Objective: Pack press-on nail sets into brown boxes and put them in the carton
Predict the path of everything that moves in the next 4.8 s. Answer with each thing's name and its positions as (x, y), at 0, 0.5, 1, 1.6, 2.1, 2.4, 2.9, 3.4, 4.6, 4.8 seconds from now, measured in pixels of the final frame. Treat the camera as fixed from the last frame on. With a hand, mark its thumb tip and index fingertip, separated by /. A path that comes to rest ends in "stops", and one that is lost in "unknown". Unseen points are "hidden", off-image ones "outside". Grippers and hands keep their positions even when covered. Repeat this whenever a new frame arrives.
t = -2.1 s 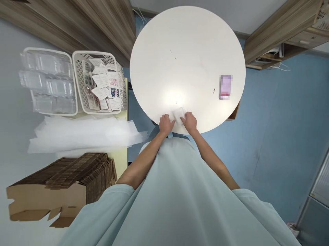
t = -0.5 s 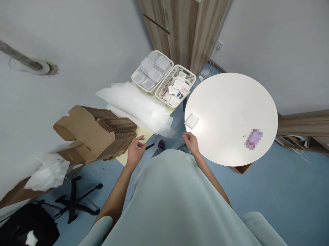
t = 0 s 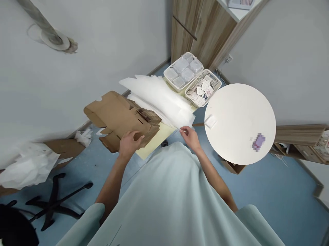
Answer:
brown cardboard mailer box: (119, 119) (119, 120) (118, 120) (226, 103) (247, 128) (237, 134) (233, 135) stops
left hand: (143, 136)/(140, 133) (138, 132)/(141, 131) (126, 135)/(132, 128) (220, 135)/(238, 130) (234, 142)/(241, 143) (226, 145)/(230, 147) (216, 138)/(220, 137) (215, 138)/(217, 138) (219, 132)/(218, 127) (219, 132)/(217, 131)
right hand: (181, 131)/(180, 130) (150, 137)/(149, 135) (153, 142)/(149, 135) (251, 124)/(243, 127) (258, 144)/(249, 146) (244, 147)/(238, 150) (240, 142)/(242, 140) (233, 139)/(237, 135) (227, 147)/(235, 138) (227, 147)/(234, 137)

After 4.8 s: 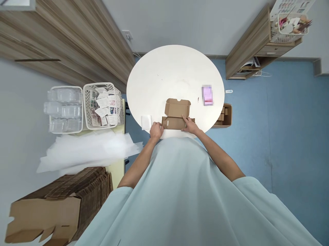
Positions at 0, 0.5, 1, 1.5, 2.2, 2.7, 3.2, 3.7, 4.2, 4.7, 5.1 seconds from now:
white foam-wrapped nail set: (147, 122) (147, 122) (147, 122) (147, 122) (147, 122) (147, 122) (147, 122) (148, 122) (166, 123) (175, 121) (175, 122)
right hand: (182, 130)/(182, 115) (181, 132)/(181, 115) (183, 127)/(184, 115) (190, 123)/(190, 124) (186, 123)/(186, 124) (185, 122)/(186, 123) (187, 125)/(188, 128) (187, 124)/(188, 127) (173, 122)/(174, 125) (179, 121)/(179, 123) (179, 122)/(179, 124)

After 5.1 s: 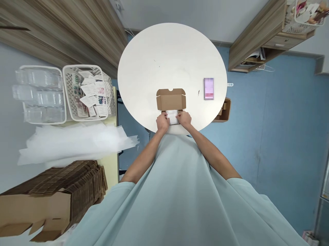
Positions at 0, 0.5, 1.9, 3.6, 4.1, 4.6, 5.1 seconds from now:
brown cardboard mailer box: (172, 108) (172, 109) (171, 115) (172, 118) (174, 122) stops
left hand: (167, 119)/(168, 115) (160, 108)/(157, 105) (163, 123)/(158, 111) (161, 127)/(162, 121) (162, 122)/(161, 120) (165, 123)/(164, 118) (166, 123)/(164, 119)
right hand: (177, 117)/(177, 119) (184, 104)/(186, 105) (181, 123)/(182, 110) (182, 126)/(181, 124) (185, 121)/(183, 123) (185, 121)/(184, 116) (185, 121)/(183, 117)

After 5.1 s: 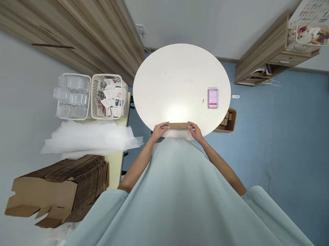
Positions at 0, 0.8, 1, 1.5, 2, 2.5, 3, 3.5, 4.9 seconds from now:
brown cardboard mailer box: (178, 126) (181, 131) (183, 133) (206, 152) (227, 149) (254, 134) (257, 127) (250, 122) (226, 124)
left hand: (171, 127)/(169, 122) (176, 137)/(173, 135) (177, 138)/(174, 137) (197, 157)/(193, 150) (220, 155)/(213, 148) (245, 136)/(239, 133) (252, 131)/(248, 128) (254, 126)/(252, 125) (228, 119)/(228, 119)
right hand: (188, 125)/(187, 122) (191, 134)/(190, 132) (193, 136)/(192, 135) (216, 158)/(215, 148) (238, 156)/(233, 150) (269, 140)/(264, 139) (266, 133)/(267, 133) (253, 127)/(253, 127) (228, 123)/(226, 123)

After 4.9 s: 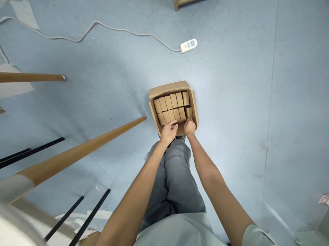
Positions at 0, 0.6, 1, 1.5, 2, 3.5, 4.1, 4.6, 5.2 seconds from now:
left hand: (177, 125)/(178, 121) outside unknown
right hand: (187, 122)/(184, 121) (250, 223)/(228, 200) unknown

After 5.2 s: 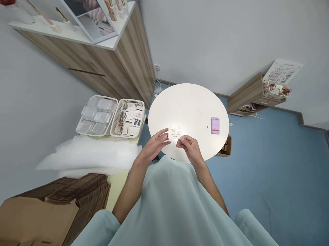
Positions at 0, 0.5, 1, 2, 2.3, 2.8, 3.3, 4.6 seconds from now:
press-on nail set card: (175, 133) (169, 134) (168, 132) (164, 133) (162, 132) (163, 133) (163, 136) (171, 140)
left hand: (169, 134)/(172, 131) (169, 135)/(172, 129) (164, 135)/(163, 127) (161, 135)/(167, 128) (164, 135)/(162, 125) (158, 133)/(157, 131) (153, 130)/(163, 138) (165, 146)/(167, 137)
right hand: (181, 137)/(179, 141) (175, 140)/(176, 142) (171, 140)/(171, 143) (168, 138)/(169, 143) (162, 142)/(164, 144) (169, 138)/(172, 141) (172, 141)/(171, 144) (176, 134)/(177, 133)

